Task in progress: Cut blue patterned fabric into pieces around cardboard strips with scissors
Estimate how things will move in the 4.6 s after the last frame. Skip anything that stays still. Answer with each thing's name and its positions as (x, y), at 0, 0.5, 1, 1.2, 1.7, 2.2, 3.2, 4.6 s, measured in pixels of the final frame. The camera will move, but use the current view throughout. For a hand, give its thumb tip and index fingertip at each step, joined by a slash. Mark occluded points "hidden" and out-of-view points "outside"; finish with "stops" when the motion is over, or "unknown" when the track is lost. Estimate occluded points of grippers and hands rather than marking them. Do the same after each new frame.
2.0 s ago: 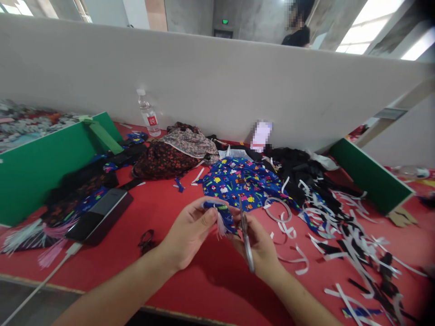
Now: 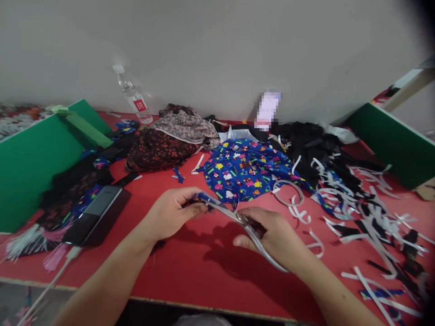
large silver scissors: (243, 223) (243, 223) (243, 222) (243, 222) (243, 223) (241, 223) (242, 226) (289, 197)
cardboard strip wrapped in blue patterned fabric, with tassel: (205, 200) (204, 200) (204, 200) (204, 201) (205, 203) (206, 207) (209, 212) (224, 191)
left hand: (206, 206)/(210, 208) (207, 207)/(212, 208) (208, 207)/(211, 208) (207, 207)/(210, 209) (208, 210)/(212, 210) (210, 213)/(212, 216) (213, 220)/(214, 221) (195, 179)/(178, 160)
right hand: (234, 242)/(237, 222) (233, 243)/(237, 224) (234, 246)/(239, 226) (233, 244)/(239, 224) (232, 243)/(239, 226) (231, 244)/(237, 225) (230, 245)/(243, 234) (261, 206)/(264, 191)

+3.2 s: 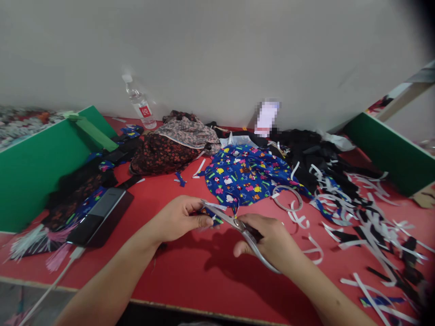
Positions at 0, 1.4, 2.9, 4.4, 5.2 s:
large silver scissors: (242, 229) (287, 201) (250, 221) (247, 222) (246, 222)
cardboard strip wrapped in blue patterned fabric, with tassel: (211, 215) (225, 194) (175, 172) (192, 174) (195, 176)
left hand: (215, 222)/(216, 224) (198, 182)/(182, 164) (207, 182)/(203, 181) (220, 193)/(219, 185) (223, 198)/(223, 189)
right hand: (230, 248)/(244, 237) (261, 209)/(263, 195) (241, 232)/(239, 219) (234, 235)/(239, 222) (234, 237)/(239, 217)

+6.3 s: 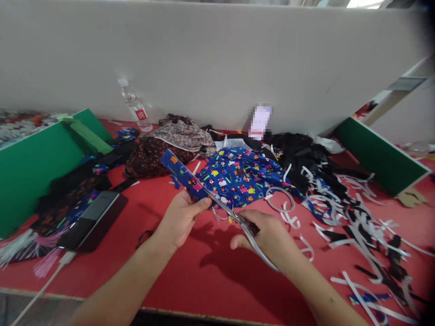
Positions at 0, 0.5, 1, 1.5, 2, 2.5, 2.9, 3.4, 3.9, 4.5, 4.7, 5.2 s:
cardboard strip wrapped in blue patterned fabric, with tassel: (185, 177) (186, 178) (188, 179) (189, 180) (186, 178) (183, 175) (195, 182) (198, 182) stops
left hand: (214, 198)/(212, 189) (215, 199)/(211, 190) (216, 201)/(213, 190) (215, 200)/(212, 191) (203, 190)/(201, 186) (211, 194)/(208, 186) (218, 202)/(217, 187) (218, 200)/(218, 188) (217, 200)/(214, 190) (216, 200)/(213, 189) (216, 199)/(213, 189) (218, 202)/(216, 192)
right hand: (228, 242)/(243, 232) (228, 241)/(237, 223) (228, 243)/(237, 225) (226, 243)/(246, 233) (238, 233)/(242, 216) (240, 240)/(247, 231) (234, 241)/(240, 227) (229, 241)/(238, 227) (229, 239)/(239, 225) (228, 238)/(242, 228) (227, 238)/(244, 230) (228, 236)/(239, 225)

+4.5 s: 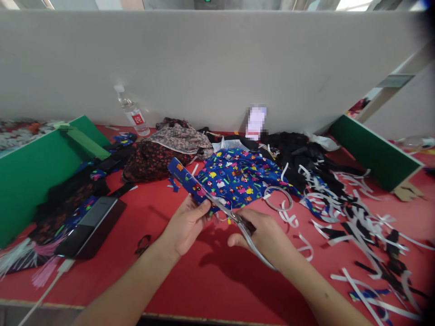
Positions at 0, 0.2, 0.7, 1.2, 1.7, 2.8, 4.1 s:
cardboard strip wrapped in blue patterned fabric, with tassel: (193, 186) (193, 186) (194, 187) (195, 188) (197, 190) (201, 193) (207, 199)
right hand: (226, 239)/(240, 229) (226, 240)/(243, 231) (226, 237)/(238, 226) (225, 238)/(237, 228) (226, 237)/(236, 224) (224, 237)/(236, 228) (224, 234)/(233, 222)

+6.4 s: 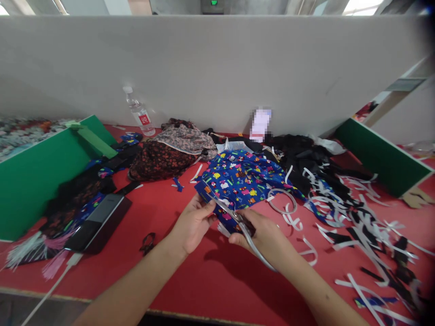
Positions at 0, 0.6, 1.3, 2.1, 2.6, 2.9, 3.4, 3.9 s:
right hand: (229, 238)/(235, 222) (226, 240)/(236, 225) (228, 237)/(238, 229) (230, 238)/(243, 232) (229, 237)/(240, 228) (228, 238)/(241, 229) (227, 240)/(241, 230) (228, 241)/(243, 232)

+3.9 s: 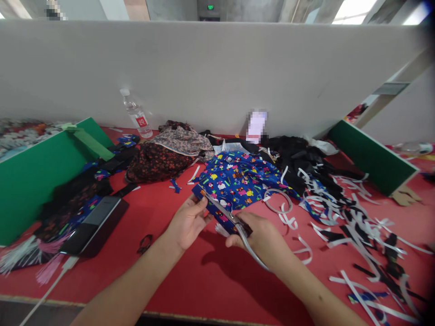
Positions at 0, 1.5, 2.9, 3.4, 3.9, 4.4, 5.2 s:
cardboard strip wrapped in blue patterned fabric, with tassel: (217, 210) (219, 211) (222, 214) (221, 213) (222, 214) stops

